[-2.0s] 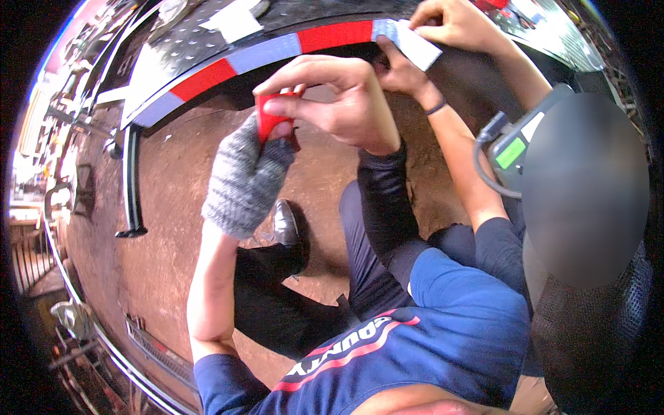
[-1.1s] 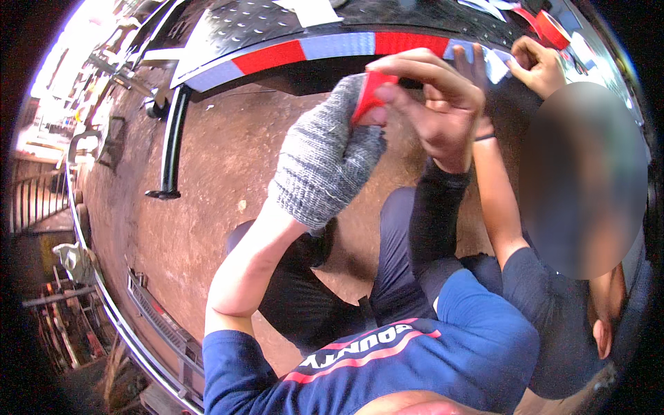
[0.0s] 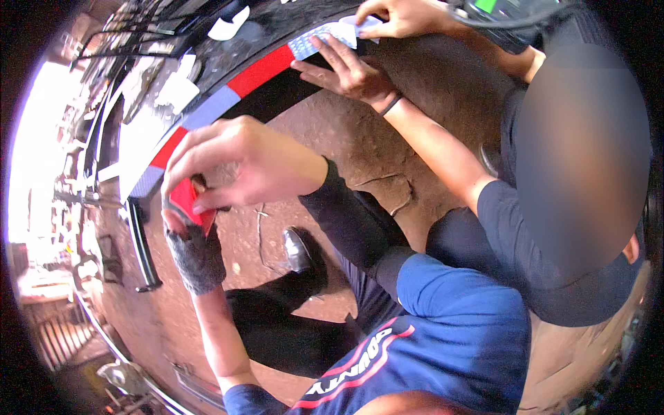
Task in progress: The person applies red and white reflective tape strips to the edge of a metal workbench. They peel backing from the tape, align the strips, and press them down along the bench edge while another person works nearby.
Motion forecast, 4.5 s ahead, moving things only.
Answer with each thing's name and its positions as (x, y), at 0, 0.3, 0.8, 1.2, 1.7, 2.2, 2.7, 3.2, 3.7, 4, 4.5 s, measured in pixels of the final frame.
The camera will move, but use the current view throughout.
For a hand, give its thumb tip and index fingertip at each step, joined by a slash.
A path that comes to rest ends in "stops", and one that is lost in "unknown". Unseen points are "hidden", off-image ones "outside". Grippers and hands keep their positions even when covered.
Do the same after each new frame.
red reflective tape strip: (193, 204) (194, 194) (198, 168) (197, 165) (167, 171) (164, 175) (202, 183) (234, 201) (252, 207) (281, 190) (239, 207)
left hand: (194, 198)/(181, 183) (189, 196)/(179, 174) (192, 167)/(192, 146) (230, 197)/(171, 141) (166, 223)/(128, 148) (211, 187)/(135, 163) (217, 199)/(161, 172) (222, 219)/(206, 182) (222, 227)/(219, 196) (219, 224)/(219, 196) (221, 226)/(209, 190)
right hand: (202, 207)/(171, 188) (201, 197)/(173, 188) (202, 178)/(176, 157) (219, 153)/(224, 131) (223, 170)/(231, 157) (219, 146)/(208, 130) (223, 134)/(208, 136) (247, 160)/(244, 158) (280, 144)/(267, 143) (377, 30)/(370, 27) (253, 148)/(242, 155)

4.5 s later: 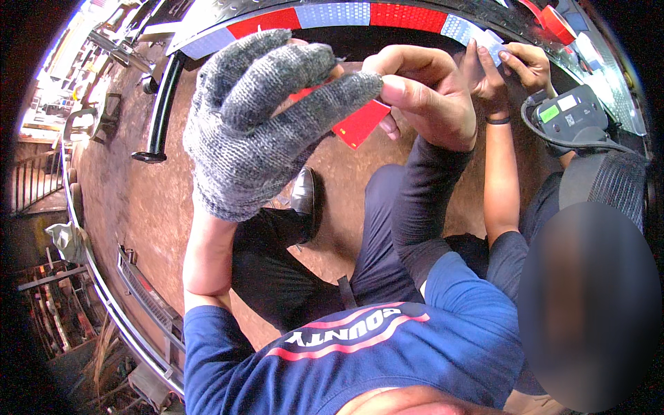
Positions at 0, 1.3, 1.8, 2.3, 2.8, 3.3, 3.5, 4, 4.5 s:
red reflective tape strip: (358, 122) (349, 135) (351, 136) (352, 138) (359, 133) (363, 122) (361, 121) (368, 127) (379, 125)
left hand: (316, 128)/(350, 85) (321, 135)/(356, 104) (319, 137)/(355, 104) (325, 139)/(361, 105) (342, 135)/(374, 103) (352, 128)/(379, 91) (349, 128)/(381, 90) (350, 125)/(385, 94) (349, 118)/(381, 80)
right hand: (415, 83)/(388, 78) (467, 56)/(471, 47) (453, 67)/(455, 59) (437, 73)/(442, 67) (442, 57)/(451, 52) (433, 46)/(441, 44) (437, 48)/(441, 43) (430, 54)/(440, 43) (393, 91)/(376, 83)

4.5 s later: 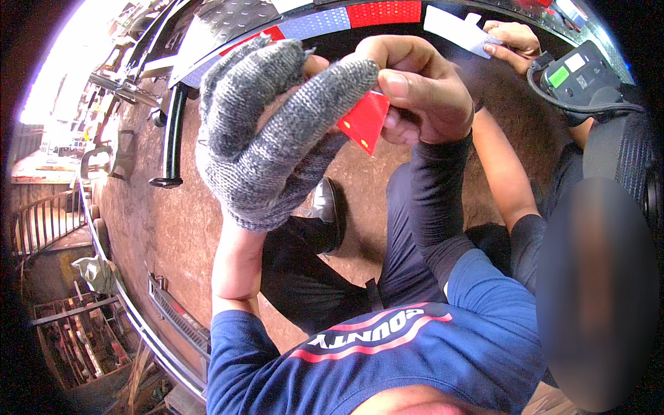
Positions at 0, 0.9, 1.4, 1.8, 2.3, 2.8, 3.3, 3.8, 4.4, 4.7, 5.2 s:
red reflective tape strip: (364, 120) (345, 109) (358, 111) (362, 114) (360, 92) (348, 72) (393, 23) (385, 22) (344, 27) (334, 31) (316, 44)
white tape backing paper: hidden hidden hidden hidden hidden hidden hidden hidden (337, 72) (336, 64) (364, 57)
left hand: (333, 119)/(345, 75) (353, 111)/(345, 60) (358, 110)/(360, 68) (360, 113)/(360, 67) (357, 115)/(343, 47) (342, 96)/(303, 49) (313, 75)/(308, 62) (304, 72)/(303, 61) (279, 62)/(288, 54) (270, 58)/(291, 56) (255, 63)/(281, 59)
right hand: (373, 84)/(359, 82) (384, 69)/(361, 76) (402, 65)/(370, 69) (413, 77)/(369, 76) (407, 80)/(372, 80) (366, 44)/(355, 42) (347, 73)/(341, 67) (347, 72)/(339, 67) (359, 69)/(351, 58) (364, 70)/(355, 59) (404, 50)/(391, 35)

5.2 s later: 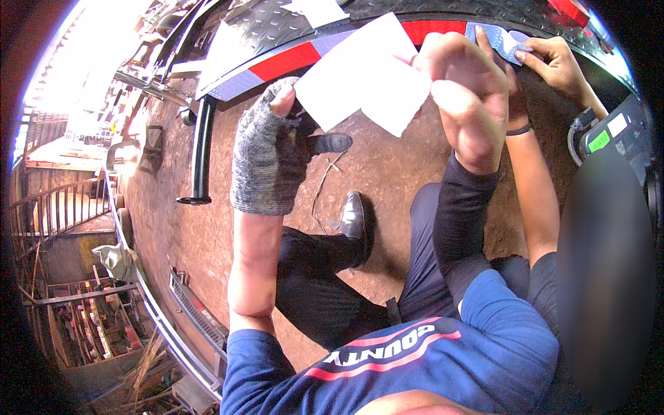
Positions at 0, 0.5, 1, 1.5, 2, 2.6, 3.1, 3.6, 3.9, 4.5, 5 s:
red reflective tape strip: (348, 71) (357, 87) (332, 72) (340, 70) (338, 117) (313, 190) (295, 181) (306, 178) (315, 148) (380, 52) (378, 61)
white tape backing paper: (397, 102) (479, 69) outside outside stops
left hand: (285, 87)/(312, 80) (288, 88)/(312, 83) (273, 91)/(293, 85) (274, 86)/(291, 83) (284, 116)/(285, 110) (263, 136)/(270, 121) (276, 112)/(291, 109) (281, 135)/(279, 63) (188, 138)/(232, 67) (324, 80)/(326, 64) (323, 77)/(325, 72)
right hand: (439, 83)/(426, 65) (539, 75)/(518, 57) outside outside/(447, 0) (392, 70)/(371, 78) (315, 105)/(298, 116) (320, 133)/(309, 136) (330, 151)/(330, 148) (363, 114)/(355, 112) (444, 39)/(430, 33) (433, 42)/(425, 38)

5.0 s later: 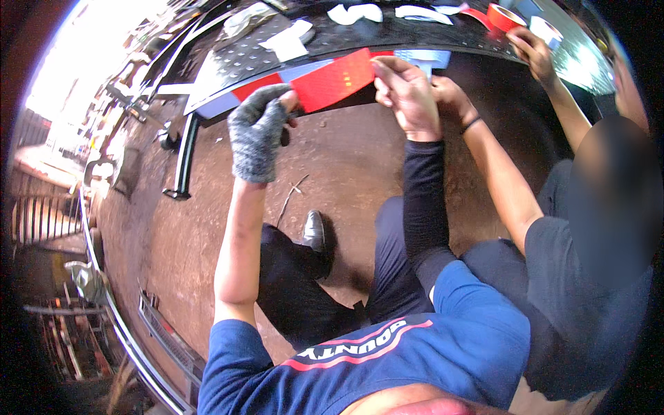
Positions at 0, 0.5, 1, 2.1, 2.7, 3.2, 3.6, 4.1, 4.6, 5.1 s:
red reflective tape strip: (333, 82) (377, 76) (447, 97) (423, 85) (425, 85) (426, 84) stops
left hand: (291, 94)/(293, 91) (334, 77)/(335, 76) (416, 92)/(410, 89) (388, 84)/(385, 85) (393, 87)/(389, 86) (394, 85)/(390, 85) (395, 83)/(390, 84) stops
right hand: (377, 65)/(371, 63) (424, 75)/(421, 77) (479, 105)/(480, 108) (453, 95)/(458, 93) (457, 93)/(459, 95) (457, 92)/(460, 94) stops

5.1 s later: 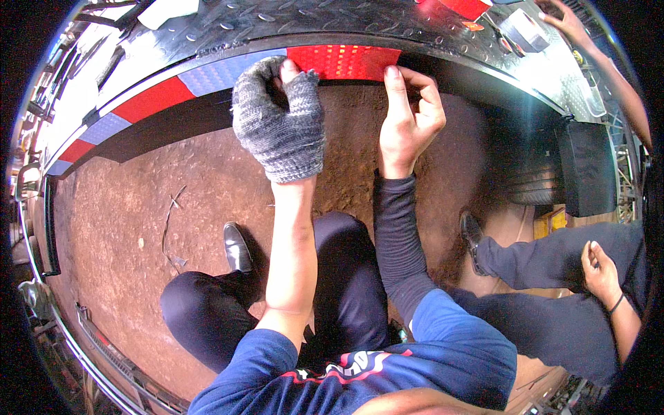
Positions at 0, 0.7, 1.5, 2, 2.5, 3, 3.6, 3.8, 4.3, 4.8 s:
red reflective tape strip: (343, 62) (341, 62) (343, 65) (342, 63) (339, 63) (339, 65) (345, 66) (345, 64) (349, 63) (361, 66)
left hand: (285, 64)/(281, 65) (289, 65)/(279, 67) (289, 66)/(281, 68) (290, 64)/(281, 69) (289, 64)/(279, 67) (294, 65)/(279, 70) (295, 65)/(277, 71) (291, 66)/(274, 80) (286, 65)/(260, 90) (311, 81)/(246, 113)
right hand: (391, 69)/(395, 74) (387, 69)/(393, 74) (391, 72)/(392, 74) (387, 69)/(390, 74) (384, 70)/(387, 76) (385, 69)/(388, 77) (387, 69)/(392, 76) (388, 70)/(391, 75) (391, 67)/(408, 84) (390, 79)/(414, 92)

